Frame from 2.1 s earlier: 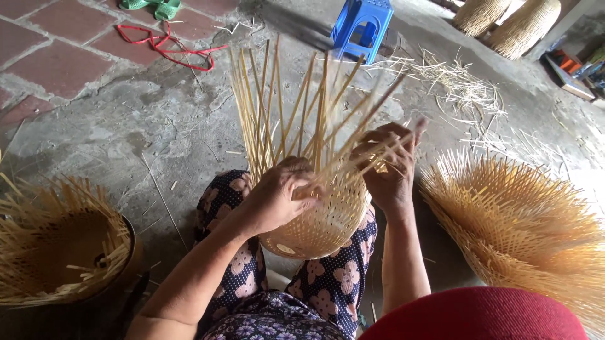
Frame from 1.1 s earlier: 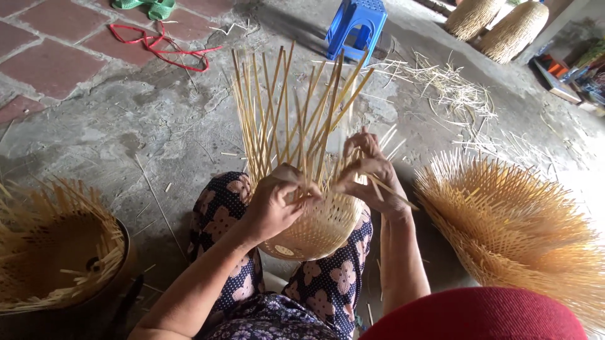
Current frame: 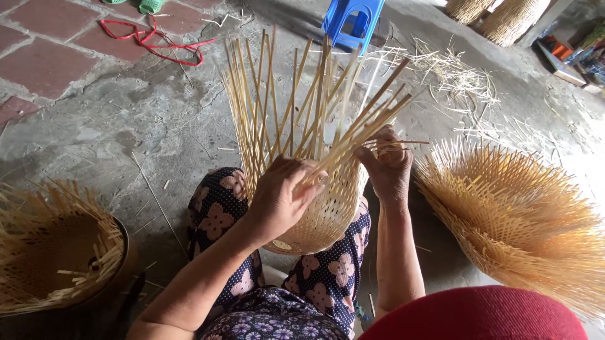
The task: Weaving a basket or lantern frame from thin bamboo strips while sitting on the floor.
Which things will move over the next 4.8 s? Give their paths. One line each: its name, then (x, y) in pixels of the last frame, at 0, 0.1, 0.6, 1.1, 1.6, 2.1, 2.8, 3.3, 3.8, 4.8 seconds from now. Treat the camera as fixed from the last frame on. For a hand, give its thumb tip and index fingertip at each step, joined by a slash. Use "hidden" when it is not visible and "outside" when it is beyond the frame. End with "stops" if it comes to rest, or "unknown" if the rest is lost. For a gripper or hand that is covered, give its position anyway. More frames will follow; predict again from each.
left hand: (321, 190)/(317, 172) (326, 189)/(318, 170) (332, 179)/(333, 161) (330, 180)/(331, 162) (317, 187)/(323, 166) (336, 161)/(346, 140) (345, 174)/(345, 163) (337, 183)/(330, 157) (311, 204)/(310, 189) (316, 244)/(294, 199)
right hand: (355, 149)/(366, 144) (352, 153)/(365, 153) (363, 151)/(368, 146) (363, 138)/(366, 132) (365, 146)/(359, 136) (352, 152)/(363, 154) (358, 156)/(364, 148) (357, 143)/(356, 145) (349, 144)/(348, 139) (355, 144)/(360, 132)

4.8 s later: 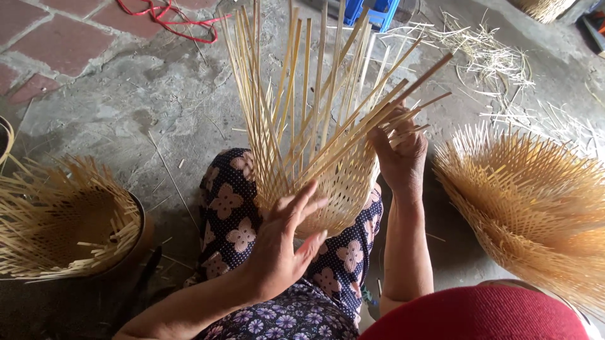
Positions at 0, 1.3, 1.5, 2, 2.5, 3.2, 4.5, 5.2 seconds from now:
left hand: (327, 231)/(305, 184) (316, 193)/(310, 178) (319, 189)/(315, 178) (324, 188)/(320, 184) (325, 189)/(322, 186) (328, 186)/(320, 187) (320, 183)/(321, 172) (336, 176)/(325, 151)
right hand: (372, 128)/(378, 116) (376, 137)/(384, 115) (358, 135)/(367, 130) (347, 150)/(349, 141) (340, 149)/(350, 145) (330, 163)/(334, 153) (368, 127)/(374, 120) (360, 138)/(373, 129)

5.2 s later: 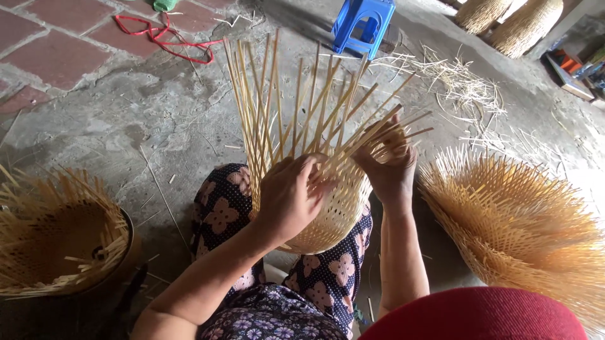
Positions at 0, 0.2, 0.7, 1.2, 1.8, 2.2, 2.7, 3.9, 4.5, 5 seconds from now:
left hand: (332, 184)/(322, 161) (327, 181)/(316, 167) (303, 176)/(302, 144) (309, 189)/(309, 167) (326, 198)/(318, 193) (327, 195)/(325, 193) (327, 188)/(316, 179) (322, 182)/(316, 190) (327, 188)/(321, 194) (326, 184)/(317, 176)
right hand: (354, 150)/(366, 141) (354, 149)/(364, 145) (353, 150)/(353, 143) (354, 148)/(355, 143) (346, 151)/(352, 138) (333, 166)/(337, 154) (359, 180)/(362, 165) (337, 155)/(349, 145) (319, 167)/(326, 153) (341, 178)/(347, 165)

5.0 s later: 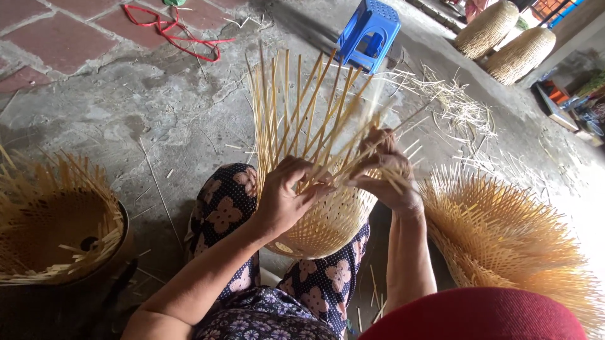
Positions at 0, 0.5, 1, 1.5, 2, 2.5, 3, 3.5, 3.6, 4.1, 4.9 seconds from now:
left hand: (332, 190)/(323, 182) (326, 193)/(324, 181) (327, 196)/(332, 184) (329, 195)/(324, 172) (340, 246)/(329, 185) (339, 262)/(329, 192) (333, 273)/(327, 204) (332, 265)/(325, 201) (331, 263)/(326, 200) (302, 185)/(300, 178) (326, 189)/(328, 178)
right hand: (347, 185)/(354, 173) (359, 148)/(364, 140) (353, 162)/(358, 149) (357, 153)/(358, 150) (357, 151)/(360, 150) (353, 154)/(353, 154) (358, 150)/(359, 150) (355, 158)/(359, 157) (356, 157)/(361, 152) (395, 162)/(412, 151) (399, 156)/(406, 142)

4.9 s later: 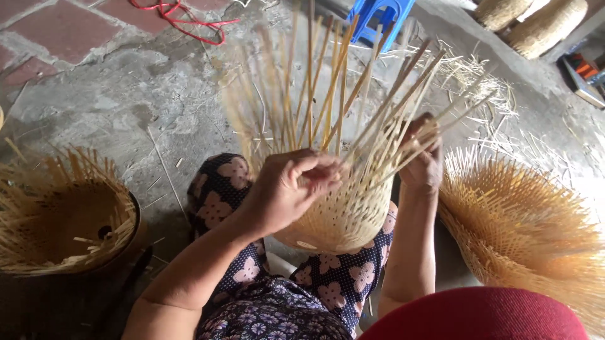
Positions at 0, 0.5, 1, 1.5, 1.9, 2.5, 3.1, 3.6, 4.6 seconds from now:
left hand: (334, 177)/(336, 165) (324, 178)/(329, 151) (332, 174)/(335, 128) (341, 186)/(343, 144) (339, 192)/(344, 160) (343, 198)/(348, 185) (347, 191)/(349, 194) (345, 194)/(350, 198) (345, 181)/(340, 171)
right hand: (412, 141)/(420, 126) (398, 143)/(400, 124) (389, 141)/(394, 129) (384, 139)/(388, 133) (388, 138)/(394, 131) (402, 143)/(405, 130) (361, 144)/(370, 134) (351, 162)/(355, 148) (380, 137)/(388, 124)

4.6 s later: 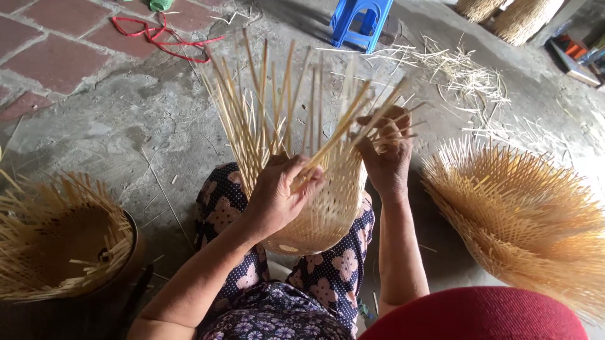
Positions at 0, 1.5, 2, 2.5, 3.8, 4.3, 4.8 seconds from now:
left hand: (325, 184)/(319, 175) (332, 165)/(321, 154) (321, 185)/(324, 175) (325, 196)/(327, 187) (318, 195)/(315, 178) (315, 191)/(311, 182) (316, 193)/(315, 194)
right hand: (355, 137)/(361, 124) (350, 149)/(356, 151) (348, 148)/(358, 113) (326, 161)/(337, 145) (363, 138)/(359, 118) (338, 143)/(342, 123) (312, 162)/(327, 139)

